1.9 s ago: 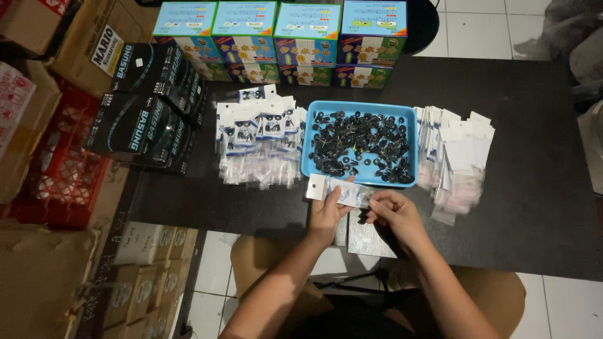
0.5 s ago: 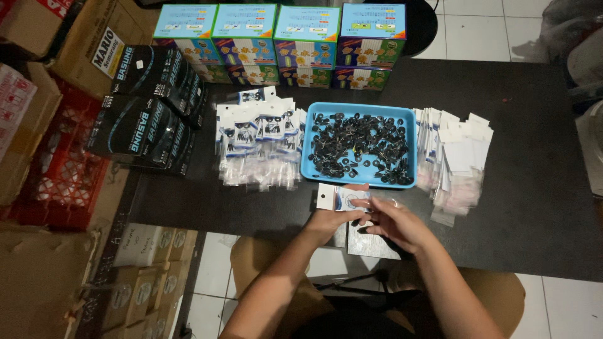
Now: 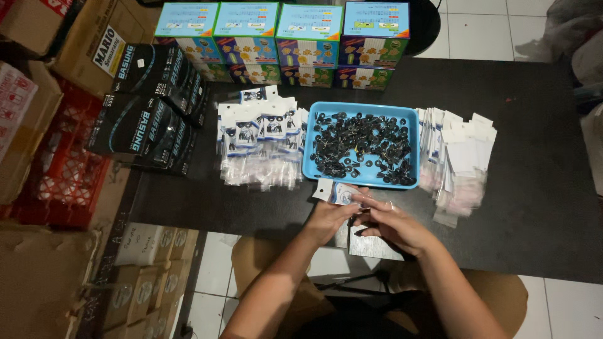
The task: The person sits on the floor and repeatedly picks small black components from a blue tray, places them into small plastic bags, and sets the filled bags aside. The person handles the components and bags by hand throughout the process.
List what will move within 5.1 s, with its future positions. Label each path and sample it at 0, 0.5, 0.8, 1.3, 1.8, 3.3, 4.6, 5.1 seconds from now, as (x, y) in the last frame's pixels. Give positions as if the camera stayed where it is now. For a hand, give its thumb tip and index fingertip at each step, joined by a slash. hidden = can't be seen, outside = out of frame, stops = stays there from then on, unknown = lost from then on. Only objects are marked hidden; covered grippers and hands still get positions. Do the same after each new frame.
small clear bag with white and blue header card: (347, 195) (350, 195) (348, 195) (346, 193) (341, 188) (340, 187) (338, 153) (341, 152)
small black component: hidden hidden hidden (383, 148) (382, 190) (344, 191) (338, 155) (340, 155)
small black component: hidden hidden hidden hidden hidden hidden (372, 166) (382, 151)
left hand: (360, 213)/(359, 192) (355, 210)/(353, 189) (354, 210)/(354, 187) (350, 211)/(349, 186) (346, 208)/(338, 179) (352, 206)/(348, 180) (349, 171)/(339, 146) (352, 172)/(341, 146)
right hand: (370, 216)/(355, 202) (403, 186)/(398, 186) (387, 166)/(392, 159) (385, 154)/(389, 150) (395, 195)/(398, 187) (375, 219)/(371, 191) (372, 180)/(375, 173) (388, 159)/(393, 152)

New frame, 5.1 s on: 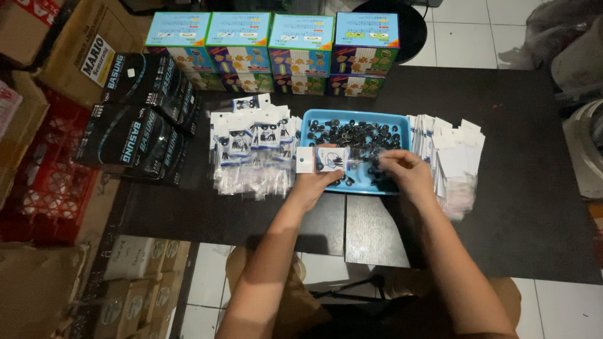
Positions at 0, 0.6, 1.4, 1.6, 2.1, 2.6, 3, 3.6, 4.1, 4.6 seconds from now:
small clear bag with white and blue header card: (335, 159) (338, 163) (342, 162) (343, 170) (341, 175) (342, 176) (343, 177) (342, 178) (342, 174) (347, 166)
small black component: (334, 162) (337, 165) (341, 165) (342, 172) (339, 177) hidden hidden hidden hidden hidden
small black component: (376, 158) (375, 168) (378, 160) (377, 170) (362, 174) (353, 174) (348, 175) (345, 176) (344, 174) (348, 166)
left hand: (346, 179)/(335, 153) (349, 183)/(339, 156) (352, 180)/(343, 155) (354, 192)/(344, 165) (355, 196)/(343, 171) (356, 197)/(345, 170) (357, 197)/(346, 171) (356, 197)/(348, 170) (353, 192)/(349, 167) (354, 187)/(353, 156)
right hand: (381, 166)/(387, 159) (386, 167)/(388, 154) (389, 167)/(403, 145) (389, 171)/(399, 165) (372, 179)/(376, 177) (368, 180)/(376, 176) (365, 184)/(379, 179) (380, 201)/(388, 160) (372, 203)/(383, 158) (374, 195)/(393, 146)

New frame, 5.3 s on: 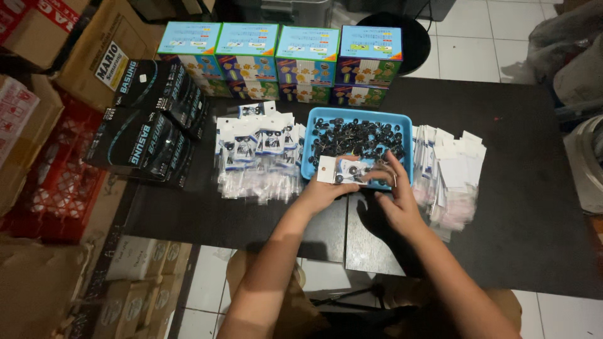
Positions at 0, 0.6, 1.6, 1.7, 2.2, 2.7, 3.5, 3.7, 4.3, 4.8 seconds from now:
left hand: (360, 194)/(357, 163) (355, 197)/(348, 170) (352, 197)/(347, 169) (351, 198)/(348, 169) (352, 200)/(349, 172) (348, 194)/(346, 179) (339, 186)/(343, 181) (342, 190)/(345, 182) (346, 181)/(345, 177) (338, 180)/(339, 177)
right hand: (378, 199)/(393, 155) (370, 205)/(379, 164) (382, 205)/(386, 171) (378, 208)/(381, 172) (379, 209)/(393, 163) (379, 211)/(388, 166) (375, 212)/(380, 170) (373, 210)/(386, 167) stops

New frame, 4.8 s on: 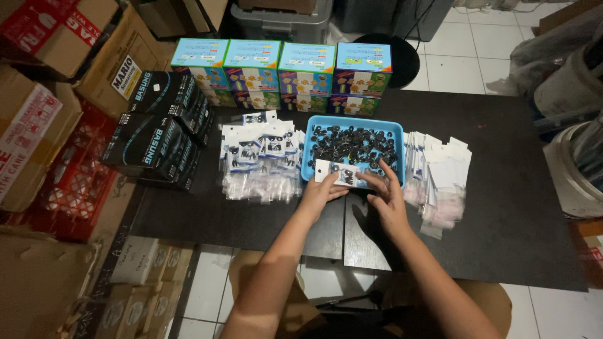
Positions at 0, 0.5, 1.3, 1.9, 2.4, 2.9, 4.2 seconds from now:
small clear bag with white and blue header card: (346, 175) (344, 171) (343, 171) (323, 165) (277, 144) (275, 147) (277, 150)
small clear bag with white and blue header card: hidden hidden hidden hidden (448, 176) (446, 176) (341, 172)
left hand: (338, 180)/(339, 178) (346, 187)/(343, 182) (343, 176)/(341, 174) (335, 171)/(316, 161) (279, 164)/(268, 139) (285, 162)/(271, 153) (346, 174)/(343, 183)
right hand: (371, 204)/(384, 165) (368, 203)/(381, 166) (377, 184)/(395, 163) (384, 185)/(399, 168) (430, 194)/(445, 179) (437, 189)/(436, 183) (364, 196)/(370, 195)

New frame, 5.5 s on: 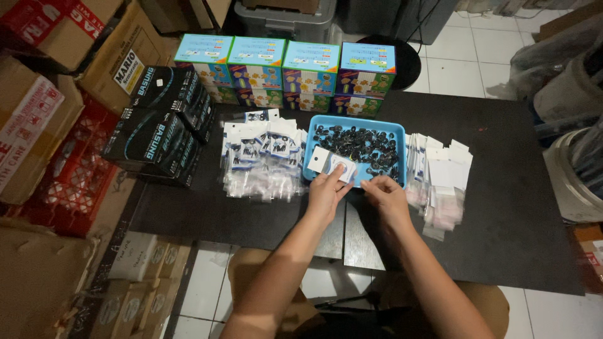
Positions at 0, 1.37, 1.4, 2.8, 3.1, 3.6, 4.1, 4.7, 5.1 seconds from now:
left hand: (345, 168)/(344, 177) (358, 183)/(357, 172) (359, 185)/(358, 173) (357, 194)/(352, 166) (357, 190)/(352, 166) (346, 179)/(338, 158) (349, 181)/(340, 160) (350, 178)/(341, 158) (355, 181)/(348, 160)
right hand: (365, 188)/(371, 188) (366, 180)/(363, 185) (366, 180)/(363, 185) (369, 176)/(352, 181) (370, 174)/(351, 176) (390, 167)/(390, 159) (373, 171)/(381, 169) (380, 166)/(385, 164) (385, 170)/(392, 167)

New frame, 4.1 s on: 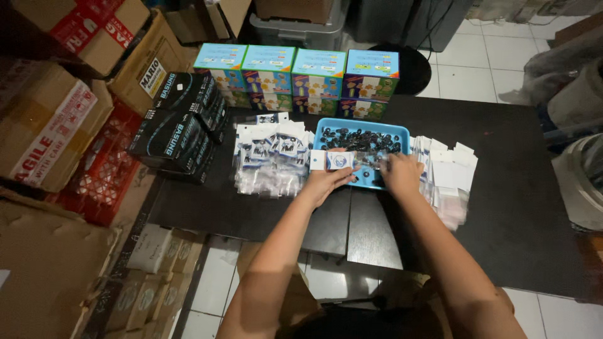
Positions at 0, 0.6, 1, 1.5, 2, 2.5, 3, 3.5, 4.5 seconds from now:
small clear bag with white and blue header card: (343, 161) (344, 159) (349, 160) (350, 161) (354, 164) (354, 165) (353, 164) (354, 167) (348, 162)
small black component: hidden (385, 161) (383, 163) (379, 164) (373, 169) (361, 169) (354, 166) (345, 169) (341, 164)
left hand: (355, 176)/(347, 156) (356, 174)/(348, 155) (361, 176)/(355, 157) (363, 178)/(356, 155) (366, 182)/(361, 159) (367, 184)/(362, 159) (365, 183)/(359, 159) (366, 188)/(362, 162) (363, 178)/(357, 161)
right hand: (380, 170)/(388, 168) (387, 164)/(391, 163) (391, 168)/(398, 165) (390, 169)/(393, 161) (385, 174)/(399, 162) (379, 178)/(390, 162) (393, 193)/(393, 155) (372, 186)/(385, 150) (379, 174)/(381, 169)

